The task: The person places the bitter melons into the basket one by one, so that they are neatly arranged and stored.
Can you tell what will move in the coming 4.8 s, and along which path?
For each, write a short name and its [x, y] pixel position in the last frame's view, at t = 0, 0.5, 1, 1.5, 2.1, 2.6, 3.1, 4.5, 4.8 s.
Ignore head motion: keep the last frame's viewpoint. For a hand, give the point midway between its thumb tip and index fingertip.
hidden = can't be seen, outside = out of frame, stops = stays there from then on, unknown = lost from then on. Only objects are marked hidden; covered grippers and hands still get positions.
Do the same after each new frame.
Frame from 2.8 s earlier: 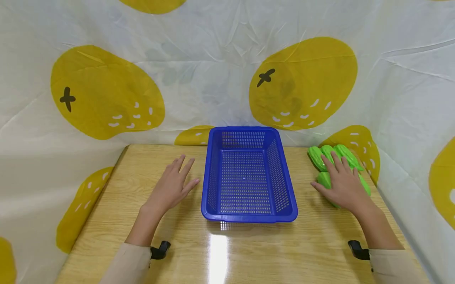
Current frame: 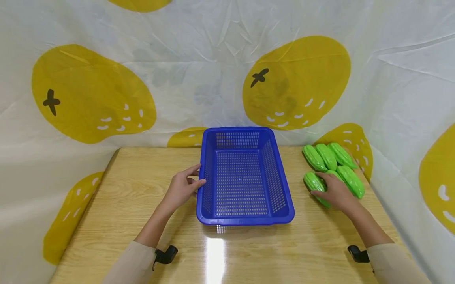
green bitter melon: [316, 188] [315, 187] [316, 182] [311, 171] [298, 158] [276, 154] [258, 158] [232, 194] [231, 201]
right hand: [319, 183] [318, 184] [318, 178] [315, 166] [301, 153] [280, 152] [262, 159] [234, 197] [232, 203]

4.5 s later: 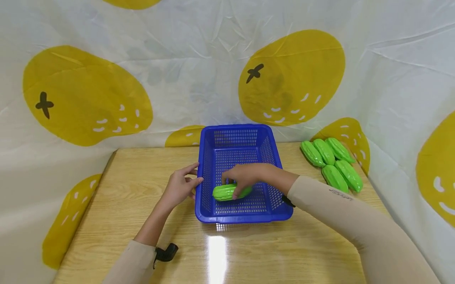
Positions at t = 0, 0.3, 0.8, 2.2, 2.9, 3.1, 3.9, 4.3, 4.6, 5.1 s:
green bitter melon: [232, 192] [232, 199] [229, 204] [229, 207] stops
right hand: [234, 195] [232, 201] [231, 207] [229, 206] [232, 208] [232, 209] [232, 179] [250, 164] [275, 151] [316, 148]

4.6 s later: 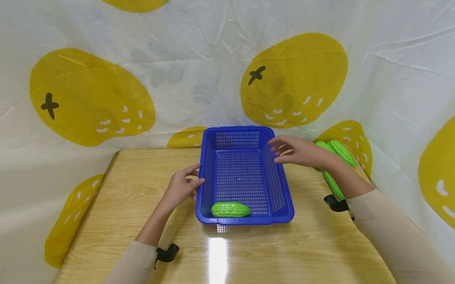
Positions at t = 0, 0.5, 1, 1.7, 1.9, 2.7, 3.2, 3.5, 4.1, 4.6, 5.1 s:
green bitter melon: [333, 185] [333, 185] [333, 185] [333, 185] [338, 184] [333, 185] [332, 186] [331, 185] [328, 176] [318, 165] [303, 156]
right hand: [277, 153] [318, 151] [337, 161] [341, 173] [341, 175] [336, 180] [336, 183] [335, 182] [330, 172] [318, 161] [302, 150]

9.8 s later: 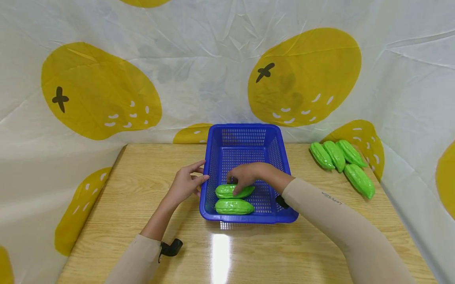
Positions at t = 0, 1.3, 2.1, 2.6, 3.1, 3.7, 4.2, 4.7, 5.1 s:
right hand: [236, 191] [242, 172] [291, 150] [330, 152] [355, 159] [366, 171] [365, 174] stops

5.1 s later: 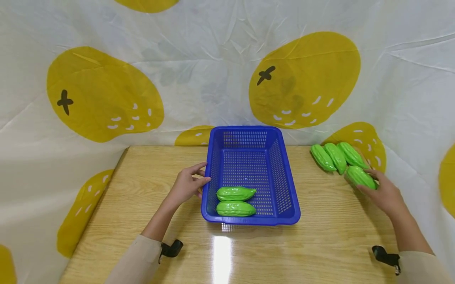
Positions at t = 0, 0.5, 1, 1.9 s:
green bitter melon: [362, 178] [349, 168] [327, 158] [288, 144]
right hand: [369, 175] [354, 166] [330, 157] [293, 142]

